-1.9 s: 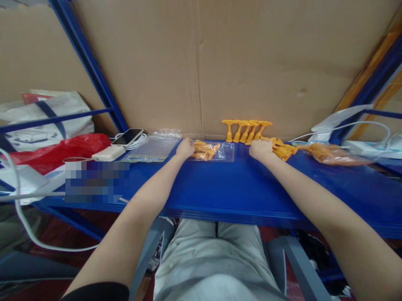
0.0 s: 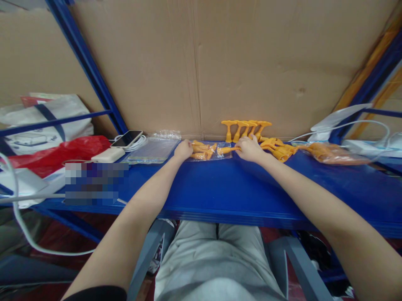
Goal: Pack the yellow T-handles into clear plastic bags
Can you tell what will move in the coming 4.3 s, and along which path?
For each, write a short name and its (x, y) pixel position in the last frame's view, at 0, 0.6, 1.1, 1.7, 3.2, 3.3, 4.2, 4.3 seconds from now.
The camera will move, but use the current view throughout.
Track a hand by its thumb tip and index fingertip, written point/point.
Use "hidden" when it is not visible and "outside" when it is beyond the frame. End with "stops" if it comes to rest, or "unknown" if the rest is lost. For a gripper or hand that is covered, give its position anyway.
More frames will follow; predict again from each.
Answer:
clear plastic bag with colorful header: (209, 151) (215, 154) stops
left hand: (190, 145)/(191, 144) (198, 146)/(202, 147) (204, 145)/(206, 147) stops
right hand: (237, 149)/(236, 150) (233, 154)/(230, 155) (236, 154)/(233, 155) (225, 156)/(226, 154) (229, 155)/(230, 154) (228, 152)/(229, 152) (224, 156)/(224, 152) (222, 154)/(223, 153)

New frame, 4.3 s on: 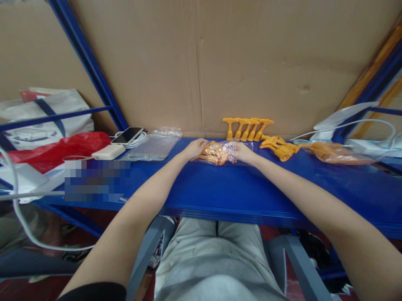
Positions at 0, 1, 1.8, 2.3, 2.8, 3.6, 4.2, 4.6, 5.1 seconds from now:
clear plastic bag with colorful header: (217, 153) (211, 149) (215, 160) (217, 162) (218, 163) (219, 166) (217, 166) (213, 168) (214, 166)
left hand: (205, 143)/(209, 145) (198, 144)/(203, 148) (201, 139)/(203, 145) (202, 141)/(204, 145) (201, 148)/(201, 147) (200, 151)/(203, 151) (198, 152)/(203, 156) (199, 151)/(202, 155) (201, 146)/(204, 150)
right hand: (223, 152)/(224, 151) (229, 145)/(230, 148) (236, 141)/(236, 145) (233, 148)/(233, 147) (232, 147)/(234, 146) (234, 151)/(234, 149) (236, 152)/(235, 152) (238, 155)/(238, 155) (225, 150)/(235, 154)

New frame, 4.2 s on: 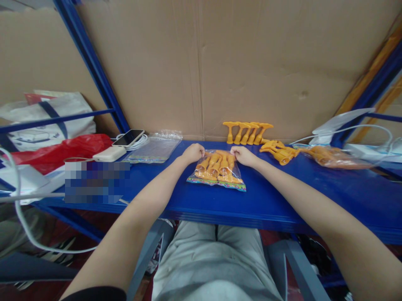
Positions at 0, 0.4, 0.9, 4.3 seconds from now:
left hand: (198, 155)/(203, 158) (200, 154)/(202, 158) (201, 149)/(205, 153) (202, 151)/(207, 151)
right hand: (235, 155)/(235, 156) (238, 158)/(238, 158) (225, 153)/(235, 157) unknown

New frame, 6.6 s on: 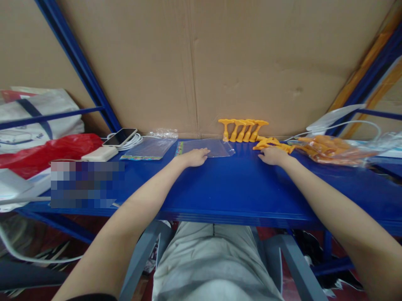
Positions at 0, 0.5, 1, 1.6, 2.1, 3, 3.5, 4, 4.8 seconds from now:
yellow T-handle: (264, 145) (261, 146) (248, 152) (248, 145) (241, 152) (234, 156) (234, 155) (228, 149) (197, 150)
left hand: (206, 156)/(209, 151) (217, 159)/(214, 153) (211, 155)/(214, 153) (206, 155)/(204, 149) (208, 156)/(206, 150) (218, 160)/(224, 155) (218, 159)/(225, 151) (216, 158)/(224, 147) (214, 155)/(222, 143)
right hand: (258, 154)/(259, 153) (260, 154)/(257, 153) (250, 154)/(246, 152) (254, 149)/(255, 147) (245, 155)/(244, 153) (240, 160)/(235, 154) (243, 160)/(242, 155) (225, 151)/(226, 150) (211, 154)/(211, 153)

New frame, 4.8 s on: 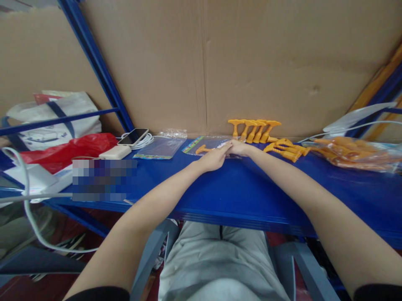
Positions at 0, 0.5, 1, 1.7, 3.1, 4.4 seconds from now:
clear plastic bag with colorful header: (213, 145) (211, 146) (211, 146) (218, 147) stops
yellow T-handle: (207, 150) (200, 151) (193, 149) (209, 153) stops
yellow T-handle: hidden hidden hidden (275, 147) (273, 147) (256, 149)
left hand: (224, 155)/(232, 144) (222, 154)/(232, 142) (214, 142)/(218, 133) (201, 137)/(205, 140) (209, 146)/(206, 153) (208, 146)/(208, 148)
right hand: (220, 155)/(220, 154) (208, 151)/(206, 150) (209, 155)/(208, 152) (215, 157)/(212, 153) (272, 150)/(273, 153) (260, 151)/(259, 150)

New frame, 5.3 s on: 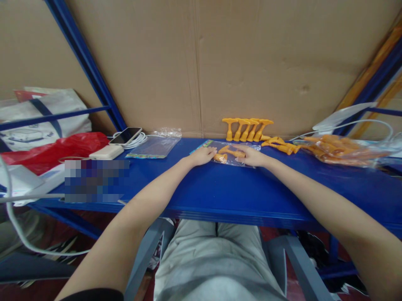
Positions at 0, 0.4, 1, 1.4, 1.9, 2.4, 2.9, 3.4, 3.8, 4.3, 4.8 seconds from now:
clear plastic bag with colorful header: (227, 154) (228, 153) (228, 153) (228, 153) (228, 153) (227, 153) (215, 148) (211, 148) stops
yellow T-handle: (219, 158) (217, 156) (217, 157) (217, 157) (217, 156) (216, 156) (206, 153) (203, 152) stops
yellow T-handle: (233, 152) (234, 151) (226, 149) (221, 148) (221, 146) (220, 146) (208, 144) (205, 143) stops
yellow T-handle: hidden hidden hidden hidden hidden hidden (276, 143) (270, 143) (268, 150) (250, 151) (247, 151)
left hand: (215, 151)/(216, 150) (207, 149)/(207, 148) (208, 149)/(208, 149) (208, 148)/(211, 147) (211, 149)/(212, 148) (211, 149)/(211, 148) (198, 145)/(195, 148) (195, 145)/(192, 148) stops
right hand: (234, 158)/(228, 146) (240, 158)/(241, 154) (232, 154)/(233, 148) (232, 153)/(231, 147) (232, 155)/(229, 151) (232, 158)/(227, 153) (247, 145)/(243, 147) (269, 147)/(272, 143) (264, 144)/(265, 148) (260, 151)/(248, 145) (258, 155)/(254, 154)

